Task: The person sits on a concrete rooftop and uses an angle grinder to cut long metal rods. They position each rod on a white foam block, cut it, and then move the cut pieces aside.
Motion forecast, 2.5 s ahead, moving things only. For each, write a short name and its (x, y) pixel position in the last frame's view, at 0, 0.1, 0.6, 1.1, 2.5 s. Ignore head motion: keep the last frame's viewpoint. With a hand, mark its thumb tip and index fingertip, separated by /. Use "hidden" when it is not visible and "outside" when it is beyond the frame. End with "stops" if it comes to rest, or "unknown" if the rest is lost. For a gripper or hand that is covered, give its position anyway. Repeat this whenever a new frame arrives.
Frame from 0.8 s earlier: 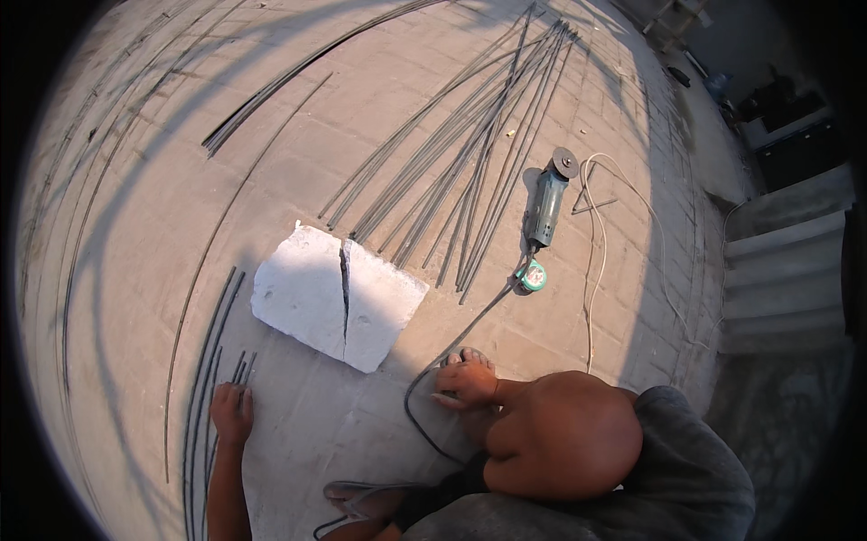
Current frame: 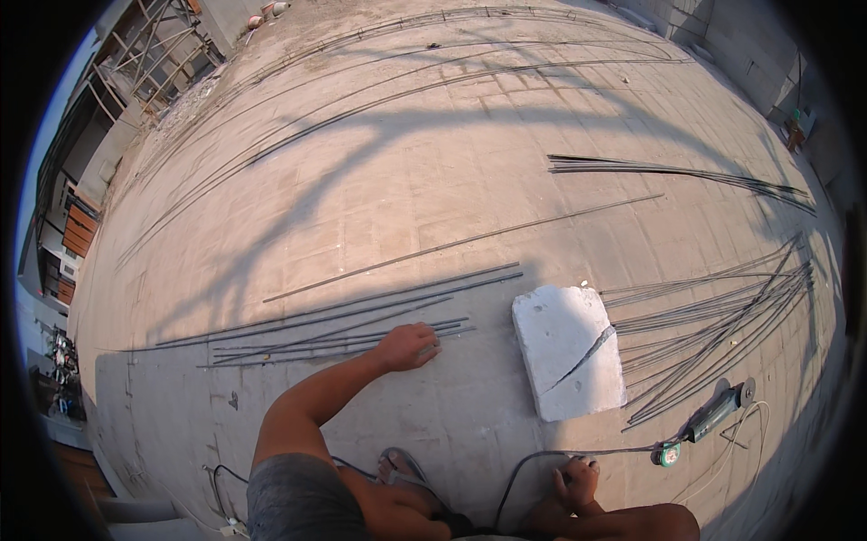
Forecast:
left hand: (437, 351)/(433, 345) (435, 352)/(431, 346) (436, 350)/(431, 344) (539, 327)/(546, 313) (564, 306)/(549, 264)
right hand: (553, 475)/(561, 476) (552, 474)/(560, 476) (545, 474)/(556, 474) (535, 481)/(547, 479) (579, 419)/(557, 429)

